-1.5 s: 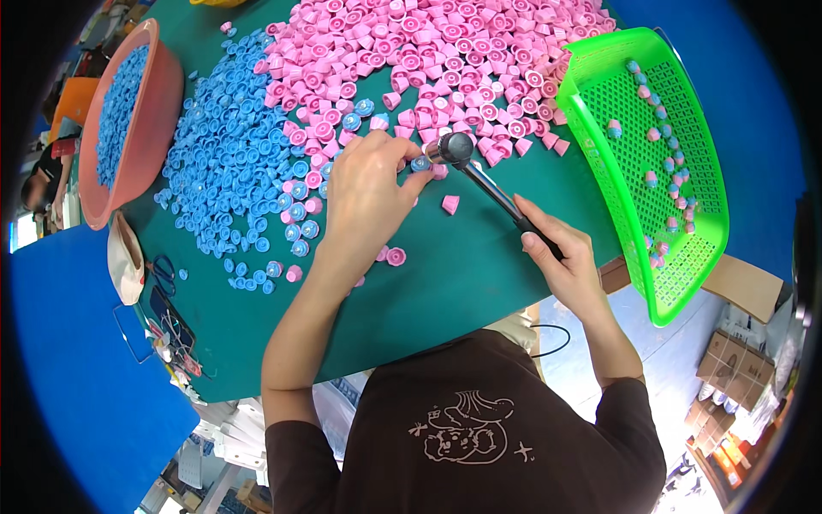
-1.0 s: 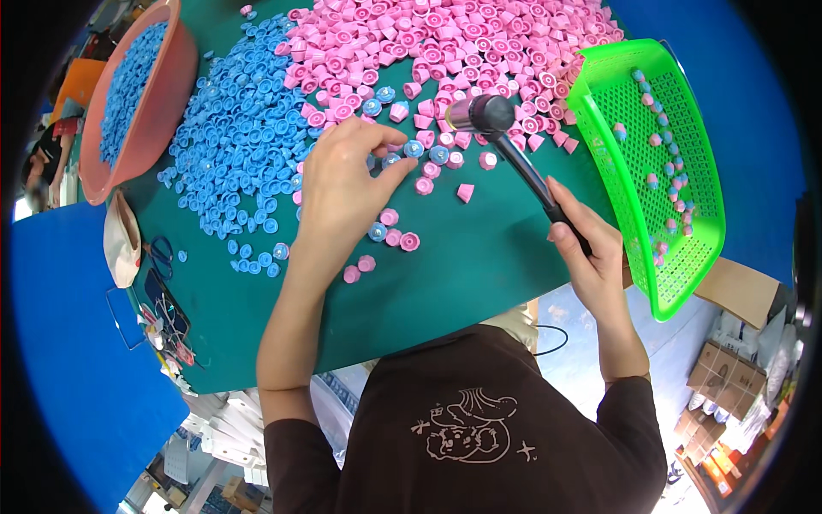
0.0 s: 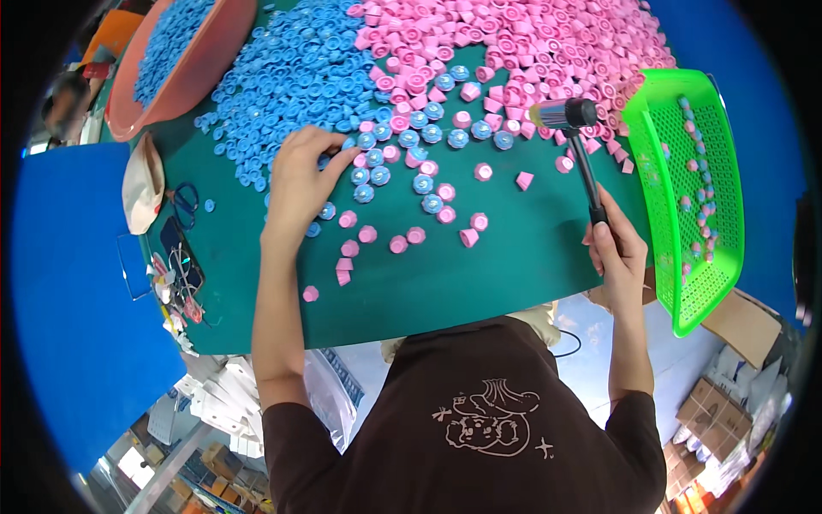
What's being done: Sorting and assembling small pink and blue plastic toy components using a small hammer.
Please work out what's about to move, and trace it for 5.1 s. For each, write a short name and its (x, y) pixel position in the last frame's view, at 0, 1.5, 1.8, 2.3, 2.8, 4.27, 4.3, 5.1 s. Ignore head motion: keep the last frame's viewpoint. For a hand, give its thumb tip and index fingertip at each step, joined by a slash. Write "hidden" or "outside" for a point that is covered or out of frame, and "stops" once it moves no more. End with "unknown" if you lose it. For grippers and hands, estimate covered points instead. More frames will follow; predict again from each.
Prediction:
small black-handled hammer: (587, 173) (534, 250) (548, 245) (560, 286) (564, 243) (566, 235) stops
blue plastic cap: (348, 144) (374, 180) (481, 237) (482, 237) (480, 238) (433, 205) stops
handful of pink-and-blue toys: hidden hidden hidden hidden hidden (649, 131) (678, 144) hidden
handful of pink-and-blue toys: hidden hidden hidden hidden hidden (377, 151) (379, 151) (286, 187)
left hand: (350, 155)/(340, 146) (378, 195)/(366, 179) (477, 247)/(480, 234) (465, 250)/(463, 230) (480, 246)/(477, 228) (380, 161)/(377, 138) (385, 163)/(382, 139) (298, 145)/(311, 143)
right hand: (595, 224)/(596, 185) (564, 290)/(560, 255) (569, 288)/(568, 251) (567, 311)/(569, 278) (591, 270)/(595, 245) (603, 146)/(608, 115) (652, 154)/(660, 127) (418, 151)/(411, 127)

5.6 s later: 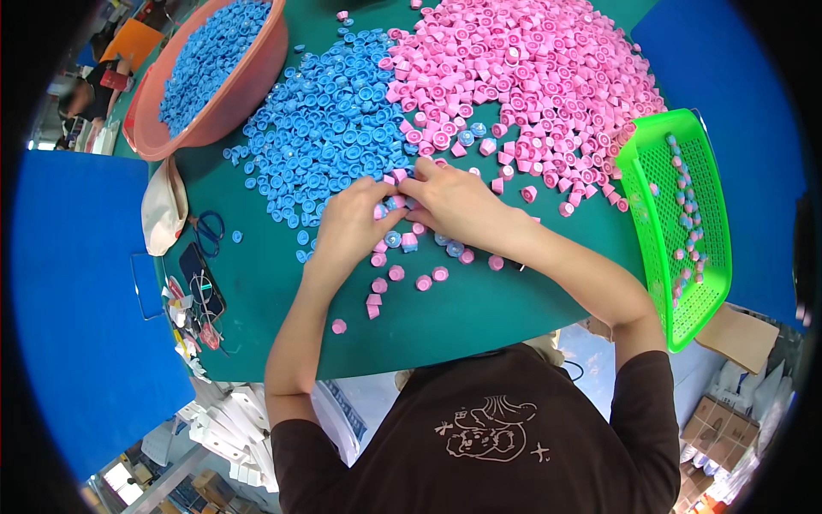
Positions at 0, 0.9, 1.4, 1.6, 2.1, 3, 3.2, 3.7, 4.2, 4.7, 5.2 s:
handful of pink-and-blue toys: (384, 208) (546, 120) hidden hidden hidden hidden hidden hidden hidden hidden hidden
handful of pink-and-blue toys: (411, 202) (689, 237) hidden hidden hidden hidden hidden hidden hidden hidden hidden
handful of pink-and-blue toys: hidden hidden hidden hidden (477, 144) (433, 232) (443, 223) (494, 276) (589, 261) hidden hidden
handful of pink-and-blue toys: hidden hidden hidden hidden (409, 250) (367, 249) (380, 248) (402, 228) (422, 211) hidden hidden
left hand: (400, 211)/(393, 193) (551, 79)/(565, 96) (625, 65)/(622, 67) (391, 88)/(399, 85) (408, 262)/(410, 240) (377, 259)/(366, 234) (387, 261)/(378, 236) (403, 238)/(397, 224) (447, 217)/(438, 203) (736, 206)/(720, 203) (293, 299)/(293, 289)
right hand: (413, 214)/(406, 190) (680, 222)/(686, 218) (527, 184)/(527, 170) (465, 142)/(466, 123) (471, 149)/(470, 131) (440, 254)/(428, 231) (442, 238)/(434, 219) (487, 287)/(483, 264) (580, 270)/(589, 244) (728, 278)/(730, 264) (435, 282)/(421, 268)

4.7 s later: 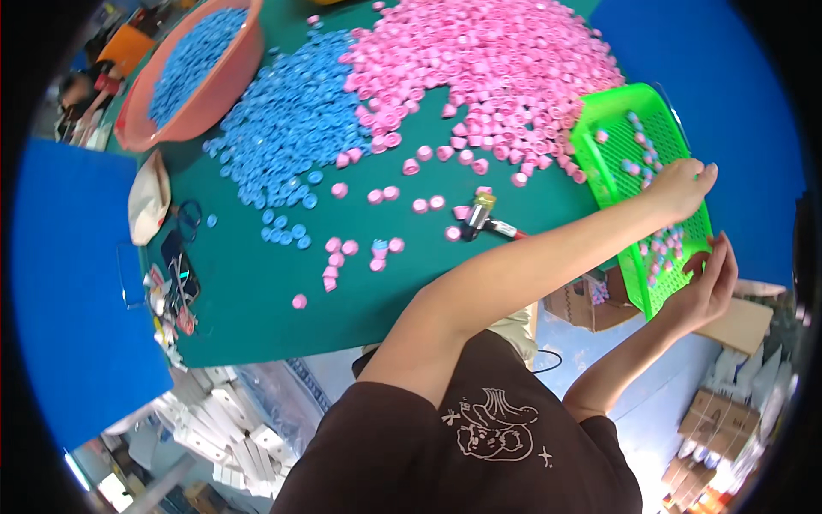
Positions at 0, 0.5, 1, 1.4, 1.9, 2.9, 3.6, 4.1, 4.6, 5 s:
pink plastic cup: (299, 301) (299, 301) (303, 286) (374, 222) hidden hidden hidden hidden hidden hidden
pink plastic cup: hidden hidden hidden hidden hidden (415, 171) (388, 168) (392, 162) stops
pink plastic cup: hidden hidden hidden hidden hidden (349, 151) (349, 151) (349, 151) (357, 155) (361, 206)
left hand: (702, 160)/(686, 162) (254, 275)/(255, 266) (307, 290)/(298, 275) (380, 228)/(382, 209) (397, 242)/(396, 233) (368, 224)/(369, 206) (342, 176)/(337, 168) (359, 186)/(352, 176) (367, 166)/(360, 156) (359, 173)/(358, 165)
right hand: (704, 236)/(705, 222) (391, 258)/(376, 244) (644, 186)/(654, 171) (483, 170)/(491, 159) (436, 191)/(438, 182) (454, 148)/(451, 143) (401, 176)/(403, 166) (400, 159)/(405, 156) (409, 138)/(403, 123) (387, 152)/(381, 139)

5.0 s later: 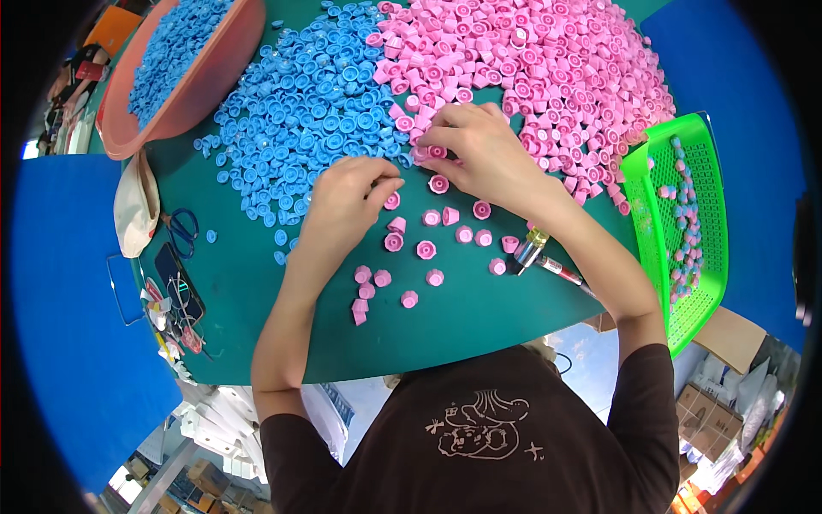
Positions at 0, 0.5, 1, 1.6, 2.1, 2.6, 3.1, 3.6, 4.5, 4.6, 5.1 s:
small black-handled hammer: (566, 275) (566, 275) (566, 275) (566, 275) (566, 275) (566, 275) (566, 275) (576, 274) (549, 241) (552, 238) (538, 226)
left hand: (395, 185)/(393, 176) (393, 225)/(387, 217) (437, 221)/(429, 217) (435, 224)/(431, 215) (403, 201)/(390, 192) (438, 226)/(443, 208) (449, 226)/(444, 217) (347, 269)/(337, 256) (377, 243)/(362, 228) (342, 220)/(330, 209) (322, 209)/(310, 190)
right hand: (429, 163)/(423, 146) (443, 168)/(443, 145) (473, 200)/(459, 183) (482, 208)/(475, 194) (511, 242)/(519, 233) (512, 243)/(518, 240) (478, 183)/(484, 173) (591, 294)/(599, 272) (561, 286)/(550, 265) (561, 282)/(551, 260) (548, 271)/(542, 248)

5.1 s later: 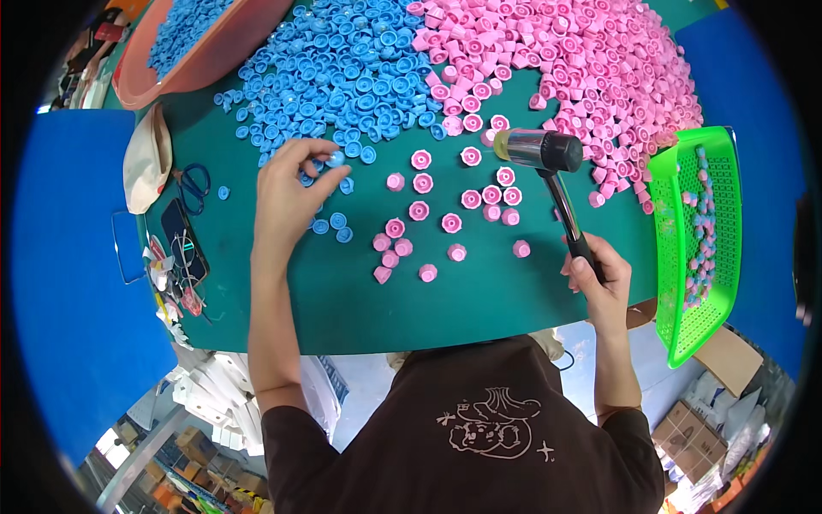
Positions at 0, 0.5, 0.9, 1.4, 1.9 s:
small black-handled hammer: (565, 212) (538, 224) (524, 211) (490, 176) (540, 161)
blue plastic cap: (334, 159) (421, 161) stops
left hand: (344, 174)/(333, 153) (427, 177)/(415, 155) (426, 178)/(413, 153) (351, 143)/(341, 128) (388, 47)/(371, 13)
right hand: (572, 258)/(565, 236) (548, 267)/(552, 242) (545, 259)/(547, 226) (541, 229)/(529, 185) (562, 217)/(561, 179)

